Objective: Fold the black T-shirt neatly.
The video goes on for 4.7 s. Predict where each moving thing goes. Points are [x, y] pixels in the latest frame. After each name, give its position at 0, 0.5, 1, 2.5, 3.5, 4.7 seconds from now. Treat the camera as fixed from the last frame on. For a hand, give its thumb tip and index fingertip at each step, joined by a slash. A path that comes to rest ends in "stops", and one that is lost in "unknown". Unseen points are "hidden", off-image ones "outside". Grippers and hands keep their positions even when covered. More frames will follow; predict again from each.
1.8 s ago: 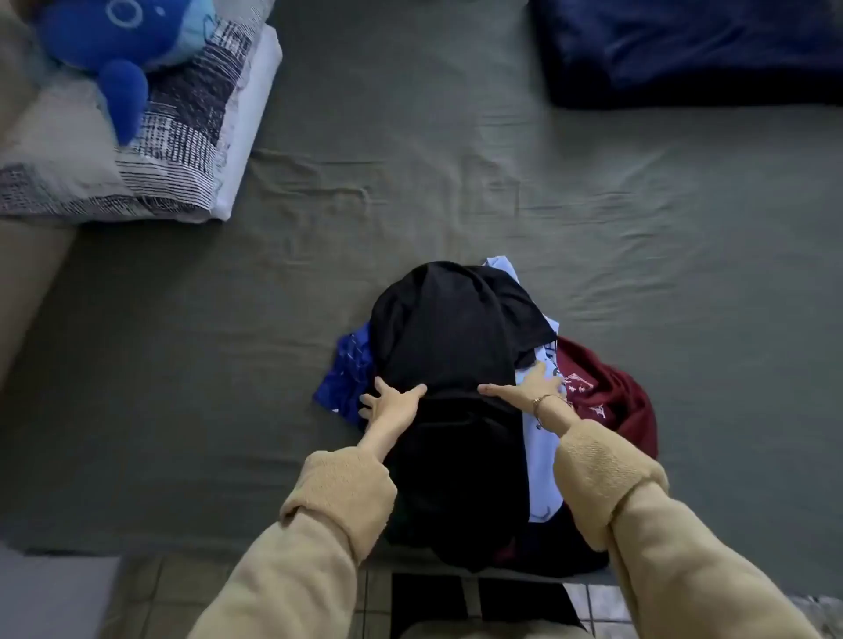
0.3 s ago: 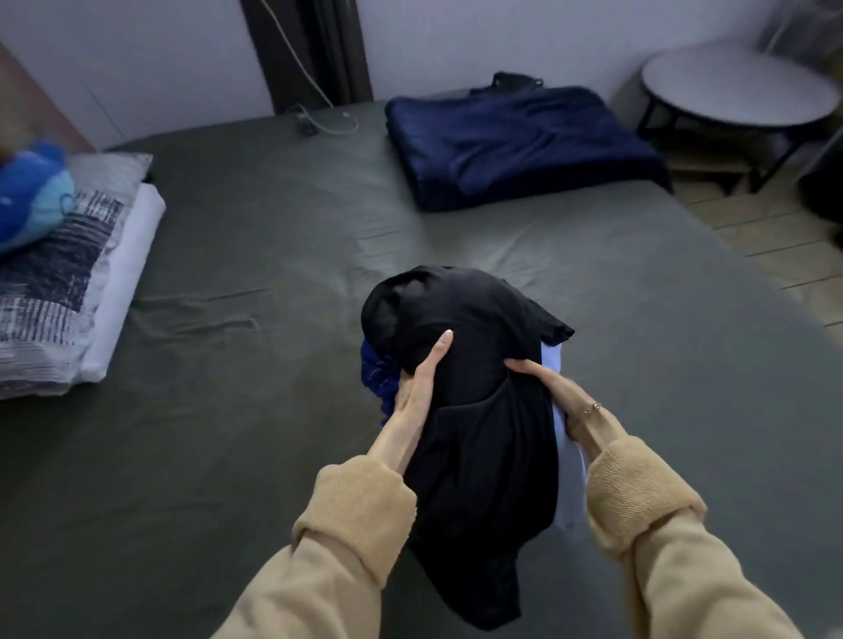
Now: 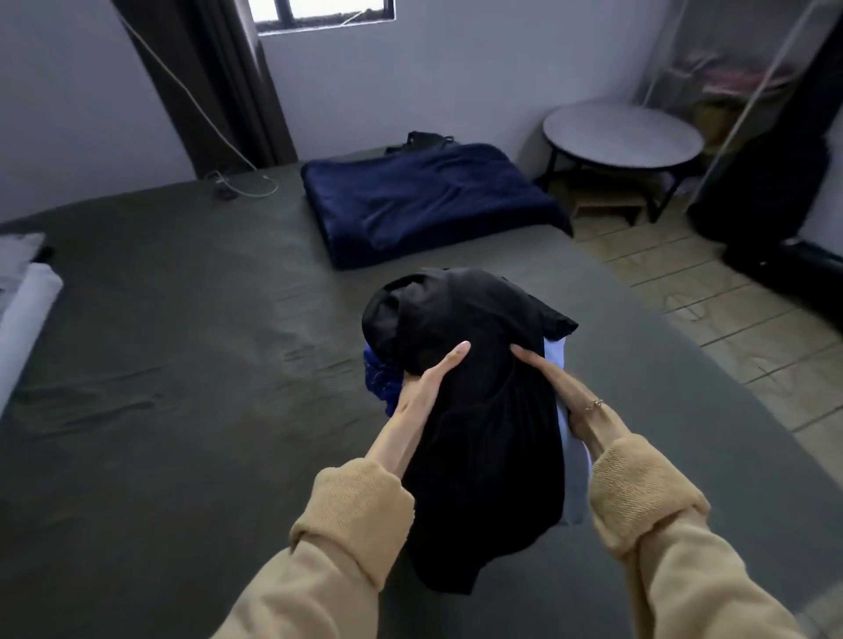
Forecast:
black T-shirt: [481, 402] [637, 377] [625, 398] [229, 380] [269, 480] [236, 463]
pile of colorful clothes: [566, 441] [698, 435] [583, 404] stops
left hand: [466, 336]/[433, 349] [645, 316]/[595, 341] [615, 415]/[599, 405] [167, 257]/[167, 280] [144, 587]/[163, 575] [207, 406]/[214, 419]
right hand: [506, 346]/[511, 363] [680, 330]/[688, 359] [658, 434]/[681, 434] [284, 300]/[290, 288] [301, 516]/[302, 492] [254, 436]/[259, 401]

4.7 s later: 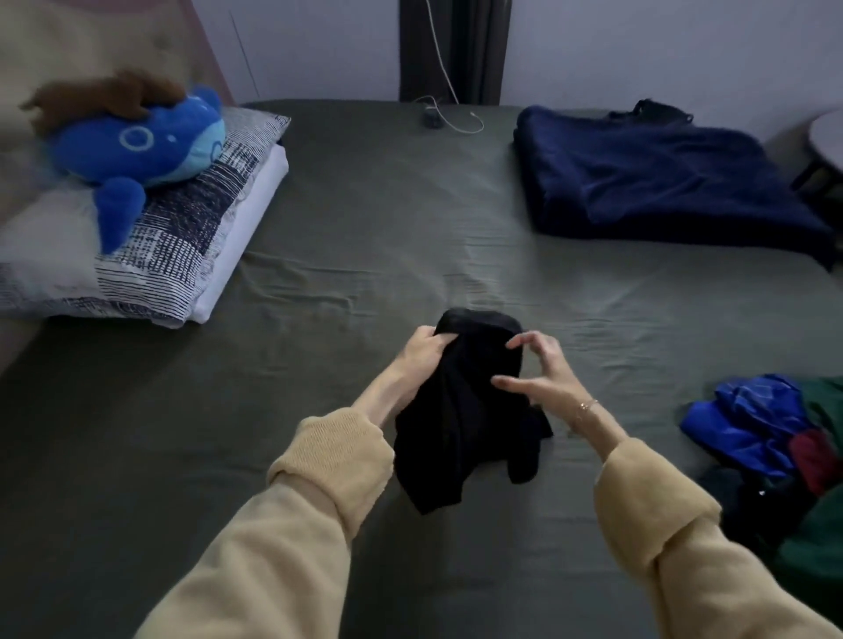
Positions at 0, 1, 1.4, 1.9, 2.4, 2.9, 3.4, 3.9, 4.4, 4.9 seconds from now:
black T-shirt: [468, 402] [443, 428] [437, 438] [446, 446] [466, 392] [456, 411] [465, 473] [466, 477] [473, 460] [481, 399]
left hand: [459, 336]/[466, 352] [353, 357]/[358, 334] [361, 389]/[366, 385] [402, 378]/[399, 358] [435, 331]/[425, 350] [410, 392]/[414, 383] [391, 523]/[403, 498] [391, 516]/[400, 492] [386, 446]/[385, 443] [337, 321]/[335, 319]
right hand: [492, 383]/[506, 349] [519, 374]/[508, 360] [493, 403]/[485, 390] [501, 371]/[503, 372] [548, 276]/[542, 294] [557, 335]/[564, 357] [549, 533]/[546, 531] [564, 530]/[574, 525] [587, 430]/[599, 415] [679, 312]/[684, 295]

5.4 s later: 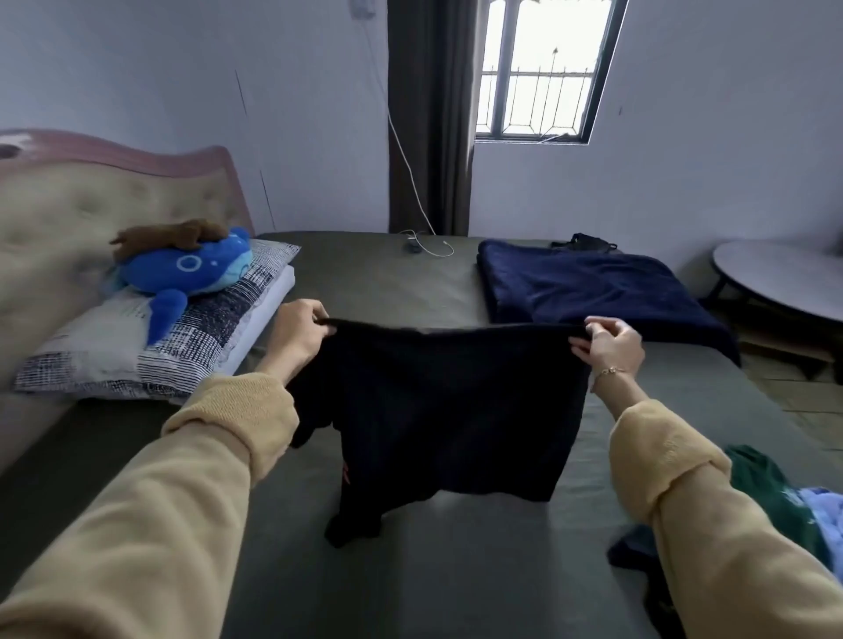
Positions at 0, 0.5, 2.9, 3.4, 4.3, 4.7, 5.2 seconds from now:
black T-shirt: [441, 408] [430, 437] [445, 559] [446, 578] [446, 578] [446, 578] [455, 581]
left hand: [332, 327]/[325, 324] [351, 345]/[350, 338] outside [413, 532]/[416, 521] [390, 462]/[391, 442] [355, 491]/[343, 483] [315, 514]/[318, 508]
right hand: [593, 327]/[584, 322] [551, 363]/[541, 359] outside [541, 552]/[539, 542] [476, 463]/[470, 439] [384, 486]/[382, 479] [348, 512]/[345, 497]

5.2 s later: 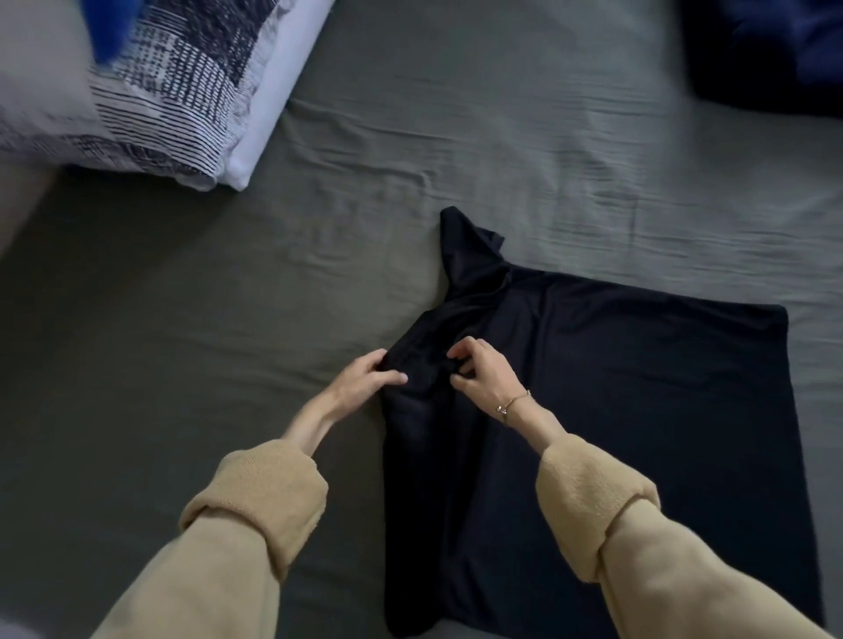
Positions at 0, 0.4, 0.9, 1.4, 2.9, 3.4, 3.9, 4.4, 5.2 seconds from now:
black T-shirt: [580, 461] [573, 459] [543, 427] [526, 421] [553, 416] [554, 425] [553, 422] [544, 412] [540, 410]
left hand: [410, 381]/[410, 366] [403, 419]/[403, 413] [320, 455]/[334, 429] [314, 459]/[291, 453] [370, 559]/[351, 529] [337, 557]/[334, 572] [355, 570]/[337, 570] [346, 623]/[338, 613] outside
right hand: [454, 377]/[448, 355] [458, 333]/[441, 289] [368, 305]/[355, 293] [355, 333]/[343, 319] [396, 573]/[393, 550] [417, 586]/[444, 618] [422, 602]/[434, 620] outside/[434, 632] [471, 588]/[473, 561]

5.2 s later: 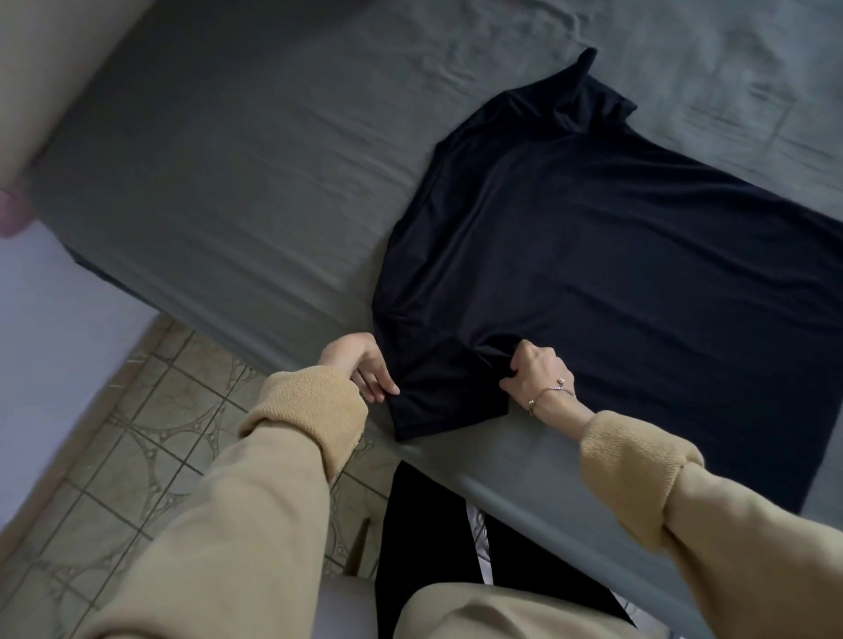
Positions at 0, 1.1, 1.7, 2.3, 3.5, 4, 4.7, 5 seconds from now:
black T-shirt: [606, 287] [595, 290] [567, 297] [555, 291] [572, 284] [580, 294] [573, 297] [569, 285]
left hand: [398, 393]/[385, 392] [385, 224]/[382, 236] [459, 130]/[449, 130] [519, 88]/[509, 96] [505, 92]/[504, 101] [505, 94]/[502, 103] [511, 83]/[505, 84] [553, 124]/[557, 98]
right hand: [511, 377]/[518, 363] [441, 337]/[435, 335] [513, 186]/[504, 182] [578, 93]/[599, 66] [606, 60]/[633, 86] [620, 93]/[643, 118] [627, 108]/[642, 108] [558, 116]/[571, 91]

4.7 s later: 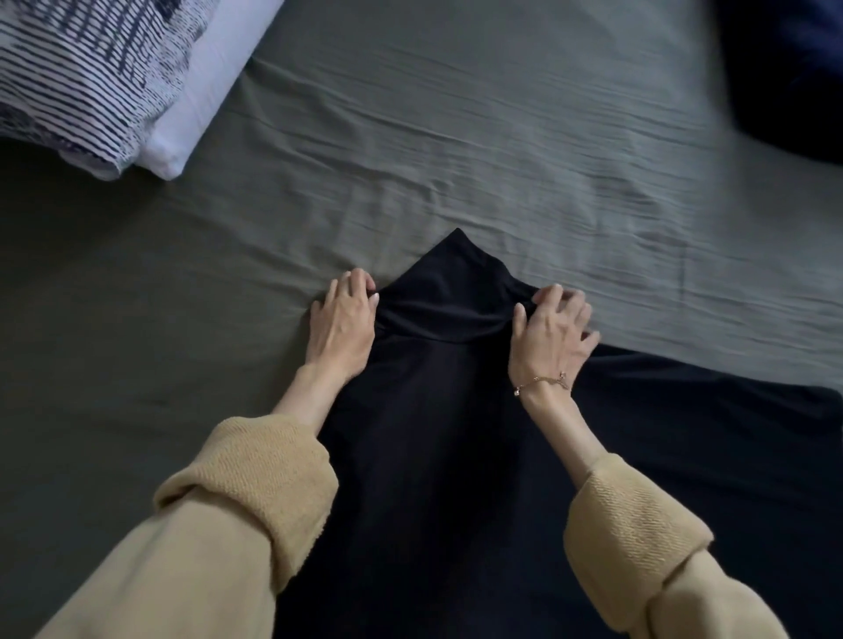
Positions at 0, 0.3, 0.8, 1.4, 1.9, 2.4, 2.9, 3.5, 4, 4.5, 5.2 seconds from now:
black T-shirt: [527, 534] [520, 518] [520, 518] [520, 518] [520, 518] [520, 518] [520, 518] [520, 518] [520, 518] [520, 518] [546, 510]
left hand: [372, 288]/[365, 284] [442, 347]/[437, 299] [448, 386]/[445, 332] [552, 409]/[548, 348] [572, 379]/[563, 331] [661, 519]/[629, 449] [692, 617]/[664, 544] outside/[765, 630] outside outside outside
right hand: [525, 302]/[541, 295] [445, 336]/[451, 285] [462, 388]/[476, 336] [655, 416]/[694, 383] [705, 432]/[752, 402] [747, 540]/[769, 483] [785, 580]/[838, 549] [769, 615]/[806, 568] outside outside outside

